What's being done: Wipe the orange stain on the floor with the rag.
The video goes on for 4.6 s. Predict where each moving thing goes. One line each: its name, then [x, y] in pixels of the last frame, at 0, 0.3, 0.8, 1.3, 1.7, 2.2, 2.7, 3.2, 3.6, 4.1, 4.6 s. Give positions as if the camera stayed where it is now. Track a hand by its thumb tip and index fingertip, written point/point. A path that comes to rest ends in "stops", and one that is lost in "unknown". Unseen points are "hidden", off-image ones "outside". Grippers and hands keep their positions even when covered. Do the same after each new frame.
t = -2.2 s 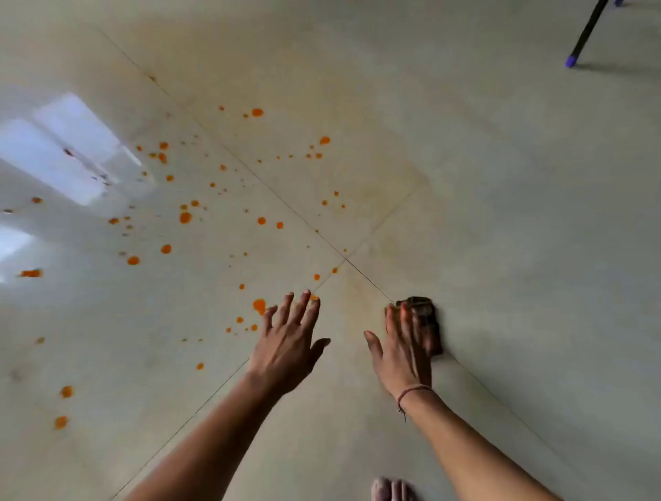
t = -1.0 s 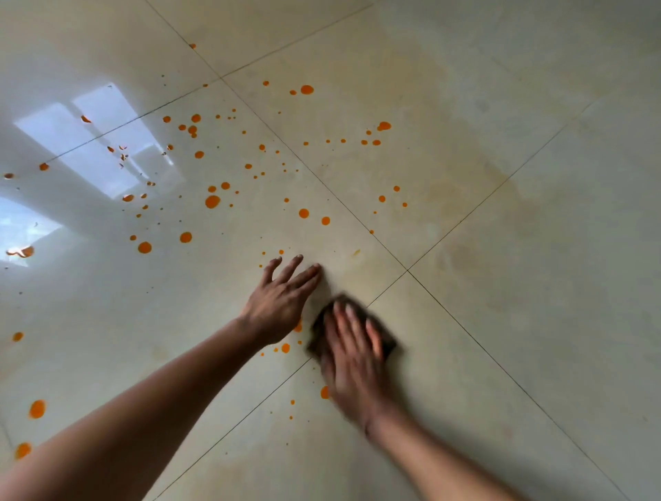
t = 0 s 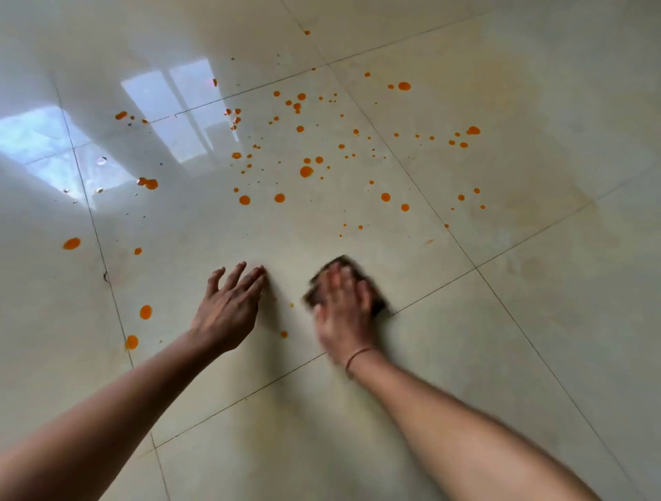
dark brown folded rag: [344, 290] [378, 291] [297, 299] [314, 356] [326, 345] [313, 304] [261, 387] [253, 383] [221, 373] [176, 340] [173, 383]
left hand: [255, 293]/[261, 269] [246, 294]/[257, 266] [228, 315]/[230, 286] [215, 331]/[221, 301] [214, 332]/[222, 300] [209, 340]/[216, 308] [185, 377]/[191, 344] [128, 429]/[116, 405] [79, 426]/[66, 405] [82, 410]/[71, 389] [81, 414]/[73, 390]
right hand: [320, 306]/[330, 272] [350, 301]/[360, 268] [278, 322]/[280, 283] [303, 395]/[286, 352] [314, 381]/[300, 338] [291, 327]/[295, 289] [248, 434]/[234, 386] [256, 425]/[226, 388] [221, 413]/[196, 377] [168, 373]/[160, 332] [179, 425]/[148, 391]

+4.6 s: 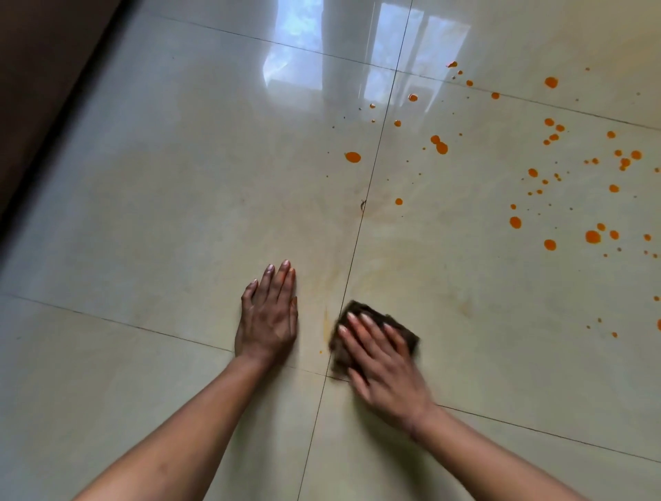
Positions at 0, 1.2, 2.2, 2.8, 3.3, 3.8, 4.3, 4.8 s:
dark brown folded rag: [372, 339] [436, 267] [419, 196] [399, 178] [385, 208] [339, 144] [394, 155] [430, 161]
left hand: [291, 302]/[288, 274] [352, 296]/[338, 260] [339, 312]/[352, 235] [336, 309]/[338, 218] [338, 241]/[299, 171] [332, 250]/[293, 178] [333, 248]/[297, 174] [380, 208]/[340, 139]
right hand: [354, 375]/[347, 327] [406, 284]/[411, 248] [409, 217]/[392, 185] [384, 202]/[374, 169] [388, 232]/[359, 208] [328, 167]/[318, 136] [386, 178]/[371, 148] [415, 185]/[407, 151]

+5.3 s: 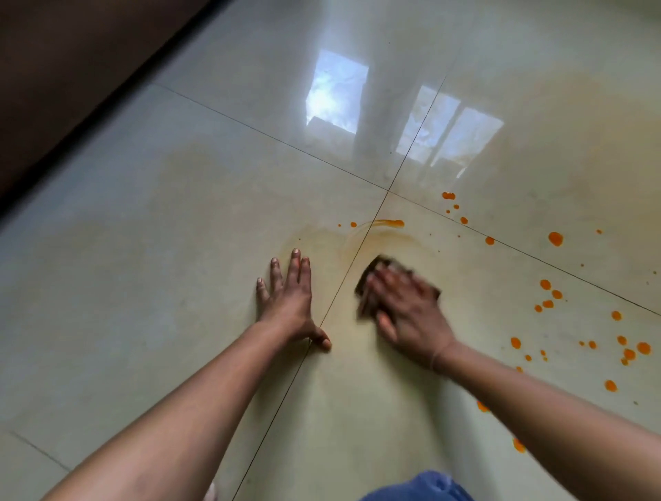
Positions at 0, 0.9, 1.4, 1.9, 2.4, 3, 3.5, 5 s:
dark brown folded rag: [397, 290] [334, 253] [325, 240] [340, 311] [412, 223] [444, 271] [493, 395] [580, 400]
left hand: [331, 345]/[302, 255] [316, 354]/[294, 257] [318, 347]/[252, 271] [316, 348]/[271, 264] [363, 338]/[342, 247] [362, 336]/[348, 246] [424, 399]/[422, 298] [485, 466]/[511, 365]
right hand: [378, 316]/[371, 276] [317, 274]/[311, 240] [310, 261]/[300, 227] [335, 341]/[312, 308] [386, 234]/[393, 202] [416, 292]/[420, 253] [462, 427]/[462, 371] [539, 398]/[569, 367]

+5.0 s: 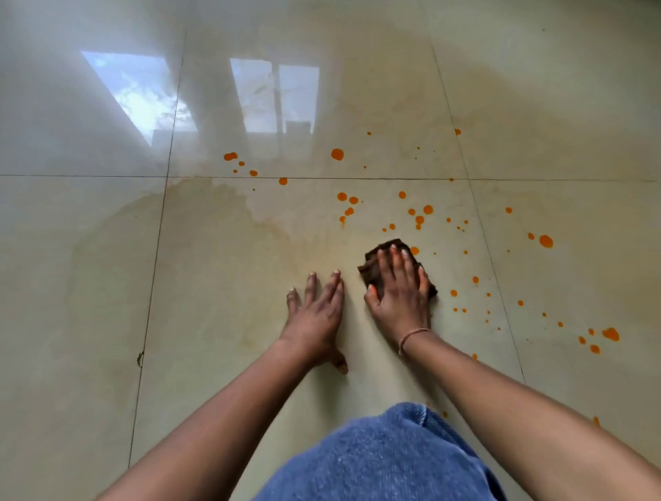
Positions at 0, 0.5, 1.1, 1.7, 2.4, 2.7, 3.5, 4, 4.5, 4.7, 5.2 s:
dark brown folded rag: [397, 275] [434, 341] [434, 377] [477, 397] [495, 367] [473, 328] [434, 267] [425, 199] [394, 222] [417, 207] [451, 248]
left hand: [343, 369]/[335, 277] [364, 364]/[368, 276] [386, 370]/[399, 283] [388, 377]/[409, 290] [390, 378]/[413, 289] [385, 359]/[399, 274] [365, 288]/[382, 215] [359, 215]/[385, 150] [358, 214]/[384, 150] [361, 214]/[384, 149] [396, 212]/[398, 152]
right hand: [370, 290]/[382, 254] [406, 363]/[414, 320] [401, 403]/[414, 356] [444, 410]/[465, 368] [462, 374]/[483, 338] [445, 340]/[460, 303] [403, 272]/[423, 243] [400, 205]/[419, 179] [364, 229]/[388, 202] [389, 210]/[410, 188] [425, 239]/[454, 228]

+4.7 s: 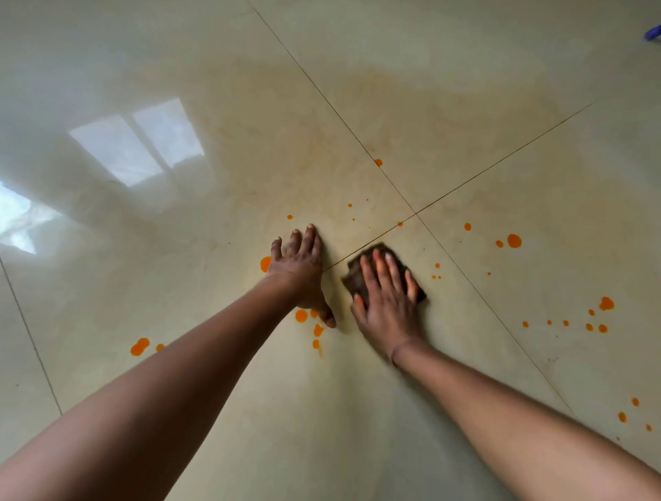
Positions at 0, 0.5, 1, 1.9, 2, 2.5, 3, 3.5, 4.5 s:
dark brown folded rag: [383, 280] [438, 307] [413, 250] [295, 266] [318, 274] [312, 272] [294, 302] [285, 277] [210, 351]
left hand: [331, 321]/[315, 229] [365, 297]/[333, 226] [355, 284]/[321, 223] [231, 280]/[203, 239] [229, 279]/[201, 238] [223, 280]/[202, 239] [237, 297]/[187, 227] [233, 293]/[192, 214] [123, 321]/[90, 283]
right hand: [356, 298]/[365, 259] [408, 310]/[428, 279] [386, 260]/[401, 225] [281, 292]/[269, 256] [304, 297]/[290, 262] [290, 294]/[290, 252] [274, 330]/[268, 287] [281, 306]/[257, 272] [201, 395]/[175, 356]

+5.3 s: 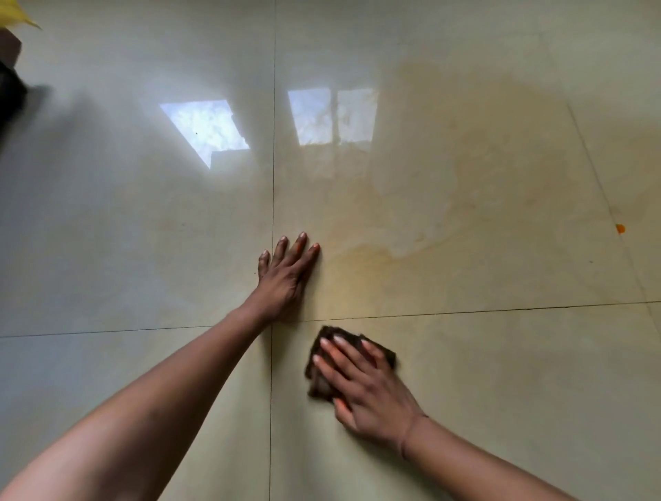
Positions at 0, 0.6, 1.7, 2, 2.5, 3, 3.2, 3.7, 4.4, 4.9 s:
dark brown folded rag: [348, 364] [375, 266] [620, 248] [621, 239] [588, 266] outside outside outside outside outside
left hand: [303, 271]/[315, 242] [307, 268]/[312, 241] [532, 233]/[513, 199] [531, 234]/[513, 199] [535, 232]/[517, 196] [598, 310]/[596, 259] outside [635, 402]/[651, 319] [632, 401]/[649, 324] [622, 394]/outside
right hand: [338, 411]/[319, 360] [350, 287]/[356, 247] [582, 244]/[615, 221] [584, 241]/[611, 216] [552, 279]/[564, 242] [645, 350]/outside outside outside outside outside

